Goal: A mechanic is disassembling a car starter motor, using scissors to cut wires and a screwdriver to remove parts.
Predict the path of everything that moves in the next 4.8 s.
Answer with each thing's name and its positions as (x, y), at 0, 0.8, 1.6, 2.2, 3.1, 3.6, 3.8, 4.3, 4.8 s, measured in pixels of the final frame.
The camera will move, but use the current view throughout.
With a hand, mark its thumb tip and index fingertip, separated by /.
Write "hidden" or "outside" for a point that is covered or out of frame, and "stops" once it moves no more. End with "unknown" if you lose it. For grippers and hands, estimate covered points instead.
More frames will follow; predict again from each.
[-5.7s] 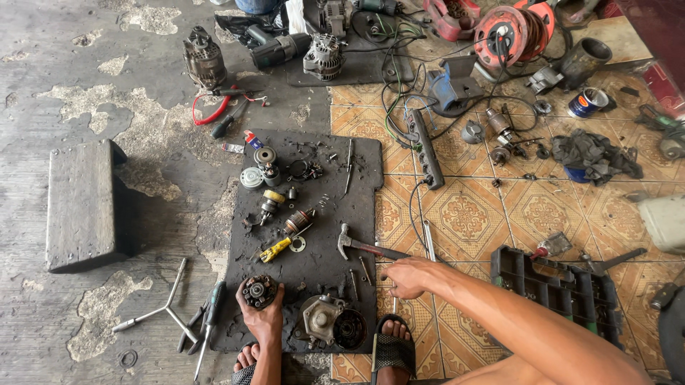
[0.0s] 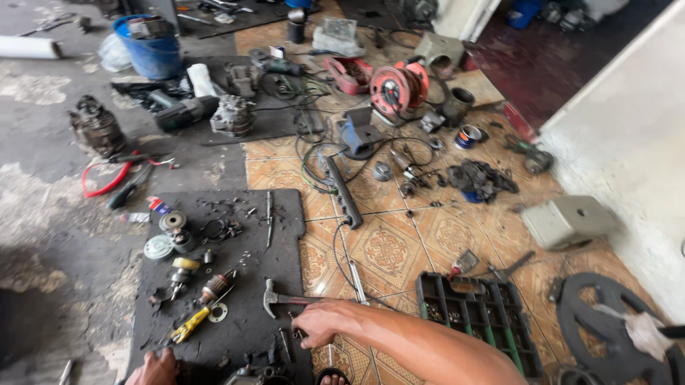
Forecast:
left hand: (187, 366)/(172, 359) outside/(183, 359) outside/(173, 362) outside/(166, 367) outside/(165, 371) outside/(175, 361) outside/(174, 362) stops
right hand: (304, 352)/(295, 331) (311, 373)/(304, 353) (319, 362)/(306, 343) (313, 364)/(304, 341) (310, 364)/(311, 353) stops

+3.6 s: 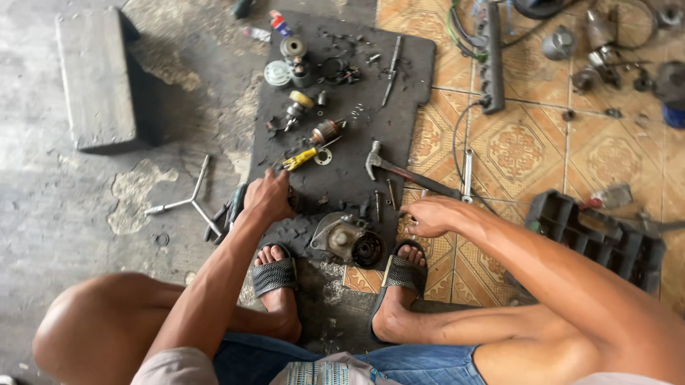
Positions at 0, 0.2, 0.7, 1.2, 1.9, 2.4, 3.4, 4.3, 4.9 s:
left hand: (296, 222)/(287, 186) (294, 223)/(286, 187) (293, 221)/(286, 186) (292, 224)/(285, 187) (282, 230)/(280, 191) (285, 226)/(284, 189) stops
right hand: (408, 234)/(406, 222) (410, 236)/(407, 224) (408, 235)/(405, 224) (408, 234)/(404, 221) (408, 236)/(405, 223) (403, 235)/(401, 221) (406, 246)/(396, 210) stops

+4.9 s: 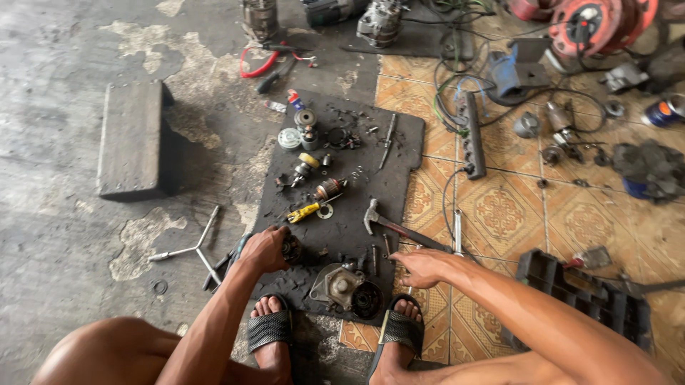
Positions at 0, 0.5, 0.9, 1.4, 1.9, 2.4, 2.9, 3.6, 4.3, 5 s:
dark cylindrical starter motor body with brush holder: (290, 249) (291, 248) (292, 249) (284, 252) (284, 252) (284, 252) (294, 251) (286, 247) (287, 220) (309, 201)
small black-handled scissors: hidden hidden hidden hidden hidden (432, 210) (433, 201) (364, 214) (338, 213) (363, 195)
left hand: (289, 273)/(288, 241) (289, 272)/(287, 247) (286, 273)/(288, 244) (295, 244)/(287, 215) (284, 236)/(278, 208) (283, 242)/(280, 234) (304, 251)/(303, 239) (308, 260)/(284, 238) (310, 232)/(286, 224) (326, 223)/(302, 191)
right hand: (401, 288)/(396, 265) (403, 289)/(395, 261) (407, 274)/(398, 249) (517, 108)/(546, 90) (478, 164)/(460, 162) (430, 217)/(430, 207) (421, 195)/(427, 194) (362, 203)/(365, 201) (335, 208)/(332, 203) (349, 191)/(347, 189)

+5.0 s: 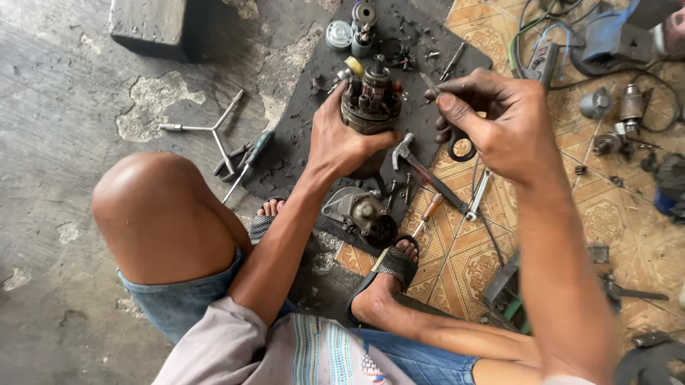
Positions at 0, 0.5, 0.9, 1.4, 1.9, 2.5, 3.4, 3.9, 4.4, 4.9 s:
dark cylindrical starter motor body with brush holder: (370, 109) (409, 137) (397, 149) (406, 149) (404, 152) (407, 159) (397, 150) (399, 155) (408, 166) (411, 168)
small black-handled scissors: (454, 118) (544, 195) (484, 182) (463, 169) (456, 163) (454, 169) (452, 172) (450, 170) (458, 174) (450, 171)
left hand: (393, 139)/(368, 93) (441, 182)/(413, 117) (421, 179)/(405, 140) (429, 175)/(396, 148) (426, 176)/(397, 135) (429, 185)/(394, 144) (423, 171)/(397, 114) (421, 180)/(399, 122) (429, 189)/(408, 135) (433, 190)/(409, 144)
right hand: (439, 108)/(436, 104) (504, 200)/(530, 182) (464, 183)/(479, 168) (440, 173)/(454, 170) (442, 163)/(448, 159) (437, 168)/(448, 163) (429, 167)/(442, 164) (432, 168)/(440, 163) (432, 176)/(450, 168) (438, 174)/(445, 169)

